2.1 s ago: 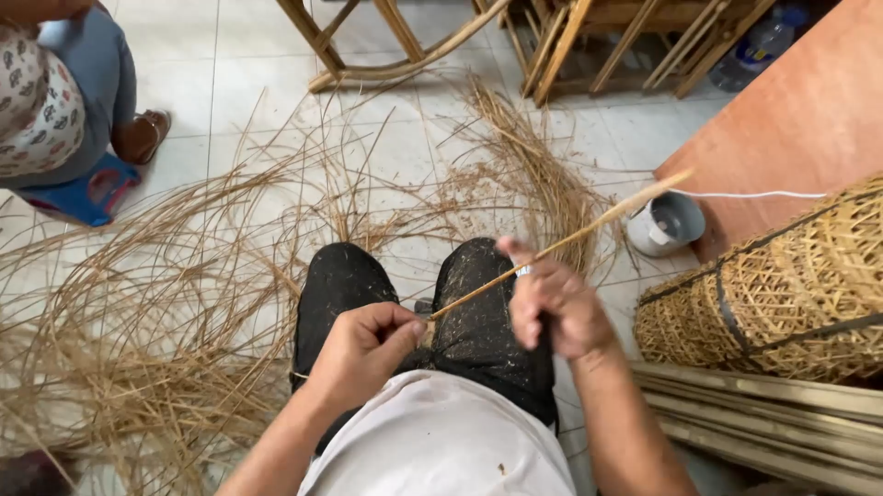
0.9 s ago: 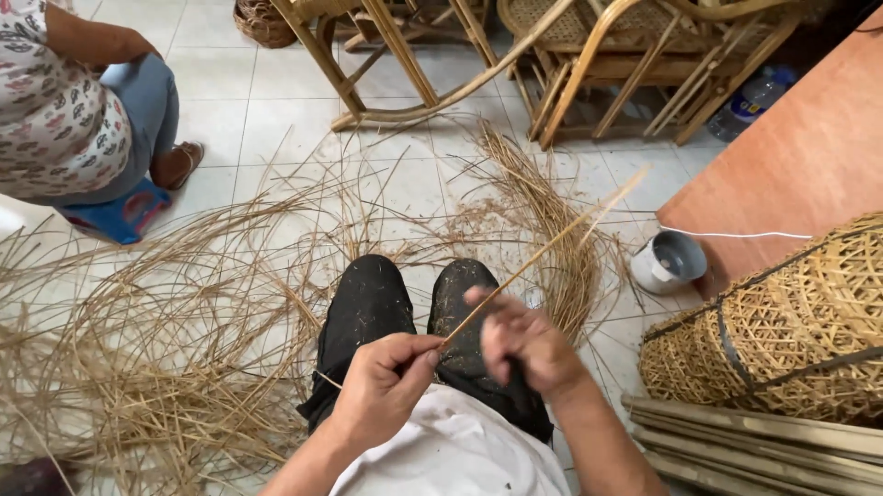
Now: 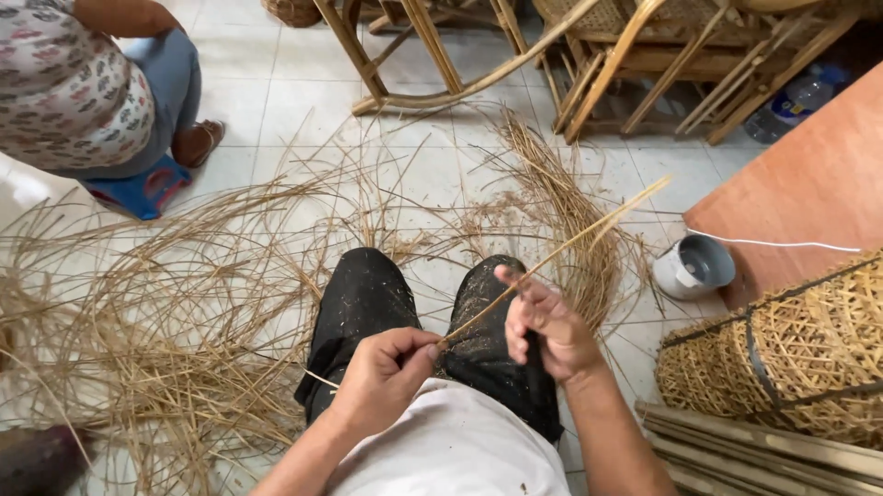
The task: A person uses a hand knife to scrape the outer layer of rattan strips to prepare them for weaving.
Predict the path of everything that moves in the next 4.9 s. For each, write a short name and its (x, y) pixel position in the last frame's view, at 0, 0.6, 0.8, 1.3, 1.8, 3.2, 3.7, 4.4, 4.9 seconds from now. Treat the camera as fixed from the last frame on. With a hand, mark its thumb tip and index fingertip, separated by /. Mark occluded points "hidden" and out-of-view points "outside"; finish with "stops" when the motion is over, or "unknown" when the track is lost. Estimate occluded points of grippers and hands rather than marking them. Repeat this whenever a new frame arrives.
dark-handled knife: (531, 331) (487, 317) (473, 323) (473, 329) (529, 330) (497, 342) (474, 337) (458, 336) (450, 344)
long thin rattan strip: (521, 280) (519, 271) (497, 265) (500, 288) (515, 285) (532, 288) (527, 281) (521, 264) (514, 266)
left hand: (437, 350)/(446, 350) (452, 354)/(457, 312) (472, 331)/(487, 335) (453, 332)/(468, 322) (425, 340)/(436, 346) (438, 356)/(435, 367) (457, 340)/(468, 337) (469, 342)/(481, 344) (471, 341)/(478, 348)
right hand: (519, 314)/(502, 272) (487, 337)/(476, 303) (471, 345)/(461, 296) (471, 350)/(458, 298) (526, 306)/(507, 265) (490, 348)/(467, 313) (472, 355)/(458, 323) (460, 361)/(451, 309) (454, 369)/(445, 312)

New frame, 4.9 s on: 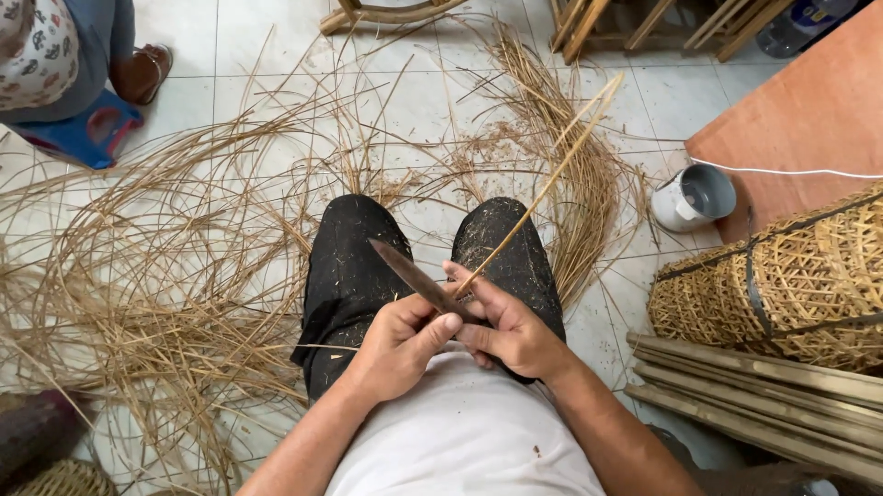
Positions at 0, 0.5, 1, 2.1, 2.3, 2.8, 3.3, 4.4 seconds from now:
dark-handled knife: (453, 306) (451, 307) (453, 310) (462, 317) (547, 275) (499, 300) (542, 264) (506, 289)
long thin rattan strip: (524, 219) (523, 208) (535, 220) (550, 241) (547, 218) (542, 229) (554, 242) (536, 239)
left hand: (479, 310)/(487, 316) (478, 312)/(487, 311) (463, 290)/(473, 313) (452, 314)/(480, 302) (444, 309)/(452, 330) (451, 313)/(456, 331) (422, 320)/(433, 331) (464, 301)/(477, 298)
right hand: (458, 333)/(444, 271) (456, 333)/(448, 263) (460, 335)/(436, 288) (475, 346)/(442, 300) (538, 265)/(522, 208) (489, 308)/(460, 257) (542, 279)/(508, 245) (503, 292)/(482, 247)

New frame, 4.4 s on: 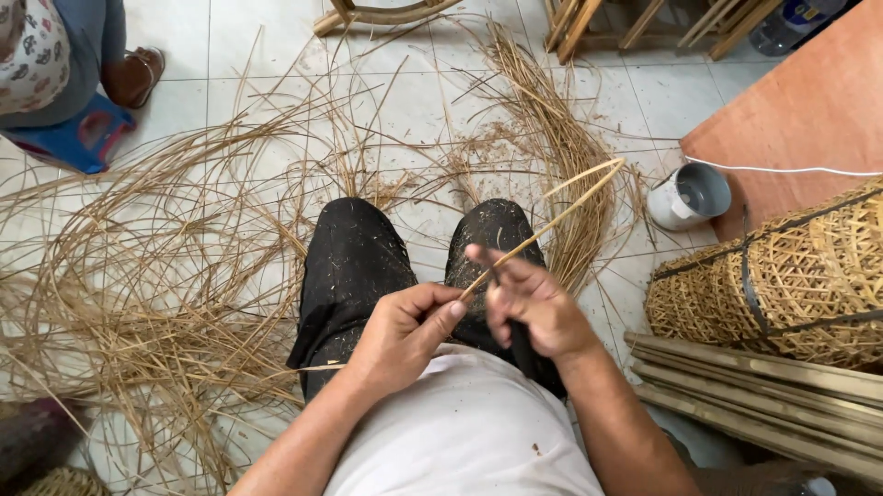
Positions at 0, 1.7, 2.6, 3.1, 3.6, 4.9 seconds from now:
dark-handled knife: (502, 292) (601, 260) (466, 314) (486, 296) (468, 308) (456, 308)
long thin rattan strip: (531, 241) (609, 224) (552, 231) (550, 232) (540, 205) (540, 217)
left hand: (460, 305)/(473, 301) (93, 359)/(43, 243) (441, 324)/(436, 331) (441, 340)/(448, 331) (455, 314)/(471, 315) (467, 315)/(476, 314)
right hand: (499, 295)/(478, 249) (608, 238)/(583, 220) (472, 341)/(446, 298) (489, 316)/(462, 280) (470, 330)/(450, 278) (457, 336)/(446, 266)

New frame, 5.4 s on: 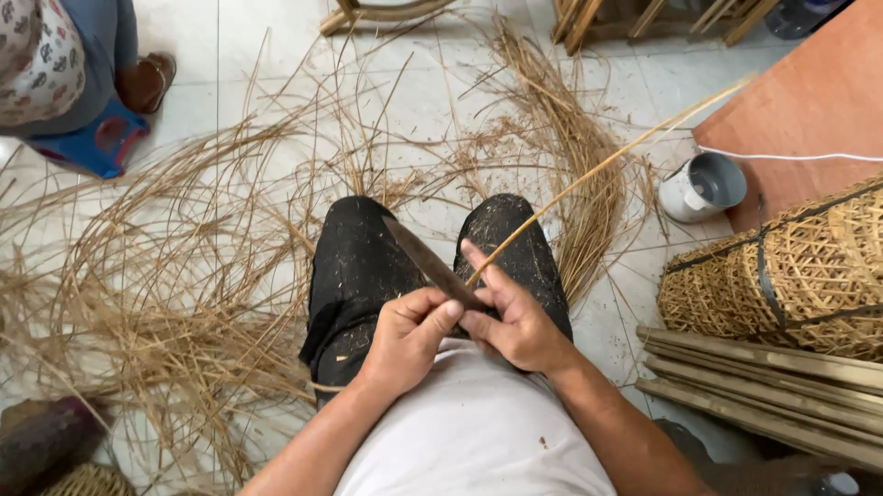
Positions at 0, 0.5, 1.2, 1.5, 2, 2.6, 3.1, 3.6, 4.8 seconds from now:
dark-handled knife: (459, 292) (459, 291) (459, 301) (458, 304) (459, 304) (523, 316) (509, 304) (468, 308) (461, 294)
long thin rattan strip: (544, 211) (542, 227) (541, 228) (541, 237) (536, 228) (552, 240) (539, 228) stops
left hand: (464, 299)/(469, 309) (471, 302)/(479, 314) (491, 319)/(499, 309) (490, 317)/(500, 313) (485, 316)/(502, 306) (452, 315)/(462, 312) (451, 312)/(461, 313) (461, 308)/(469, 311) (484, 305)/(487, 307)
right hand: (464, 319)/(467, 247) (466, 319)/(461, 250) (462, 329)/(457, 255) (460, 329)/(453, 254) (464, 333)/(448, 254) (511, 302)/(482, 266) (497, 305)/(467, 260) (476, 330)/(449, 286) (465, 320)/(451, 262)

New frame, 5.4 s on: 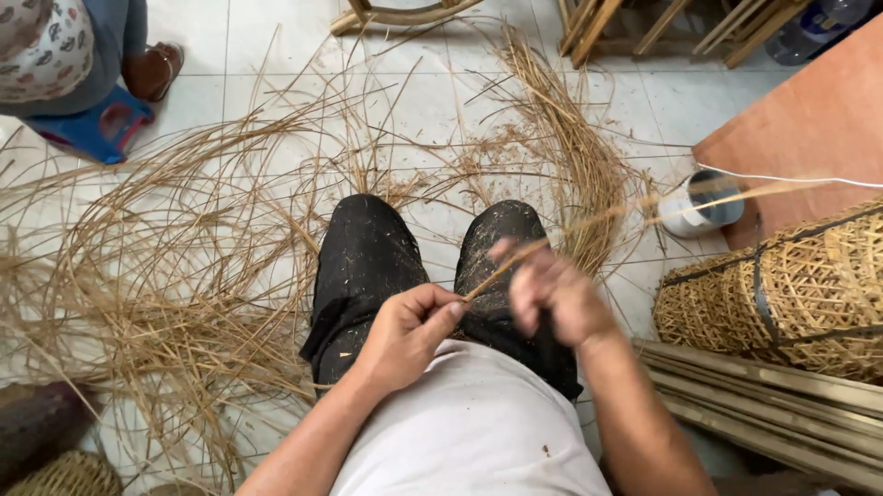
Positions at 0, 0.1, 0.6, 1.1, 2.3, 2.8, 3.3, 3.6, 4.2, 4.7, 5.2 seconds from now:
dark-handled knife: (541, 303) (572, 245) (563, 263) (474, 322) (470, 313) (462, 318) (446, 311) (452, 314) (451, 310) (449, 302) (450, 299)
long thin rattan strip: (545, 241) (540, 232) (540, 242) (523, 267) (487, 272) (481, 281) (471, 280) (472, 289) (467, 298) stops
left hand: (458, 309)/(467, 307) (442, 304)/(452, 303) (423, 322)/(431, 329) (452, 322)/(450, 334) (459, 319)/(475, 320) (467, 339)/(491, 320) (450, 325)/(434, 349) (457, 337)/(477, 316) (463, 321)/(470, 323) (452, 318)/(455, 327) (449, 312)/(455, 321)
right hand: (523, 278)/(497, 252) (572, 232)/(552, 201) (563, 254)/(535, 219) (480, 346)/(447, 301) (477, 337)/(462, 273) (468, 342)/(454, 271) (450, 332)/(462, 257) (461, 340)/(462, 261) (461, 335)/(460, 263) (461, 323)/(456, 265) (459, 323)/(452, 267)

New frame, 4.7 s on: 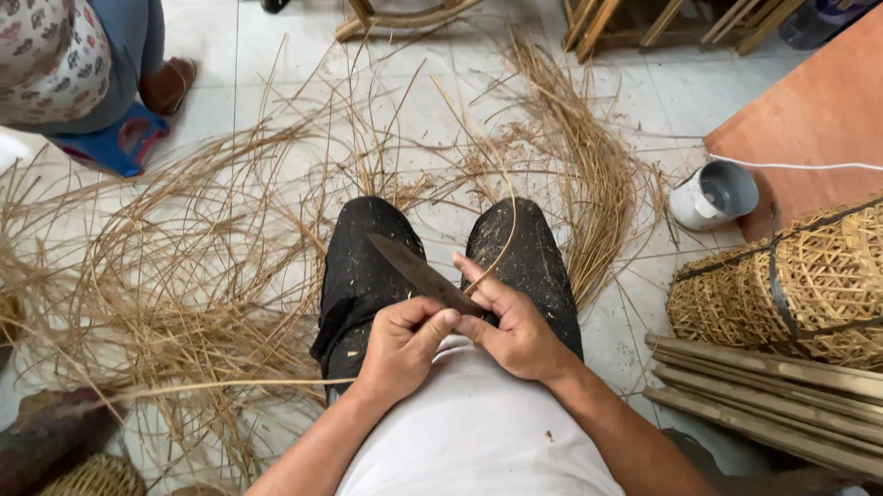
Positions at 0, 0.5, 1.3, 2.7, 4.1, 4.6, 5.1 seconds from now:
dark-handled knife: (453, 296) (453, 293) (446, 312) (563, 268) (460, 313) (507, 323) (486, 281)
long thin rattan strip: (468, 291) (467, 287) (467, 295) (467, 304) (464, 294) (450, 297) (467, 298)
left hand: (455, 311)/(458, 321) (452, 306)/(458, 315) (471, 315)/(487, 315) (446, 323)/(454, 326) (442, 321)/(448, 329) (438, 315)/(440, 322) (446, 321)/(443, 332)
right hand: (464, 317)/(459, 259) (462, 317)/(454, 261) (458, 335)/(441, 270) (563, 232)/(542, 196) (469, 338)/(438, 294) (497, 307)/(471, 274) (489, 302)/(463, 274)

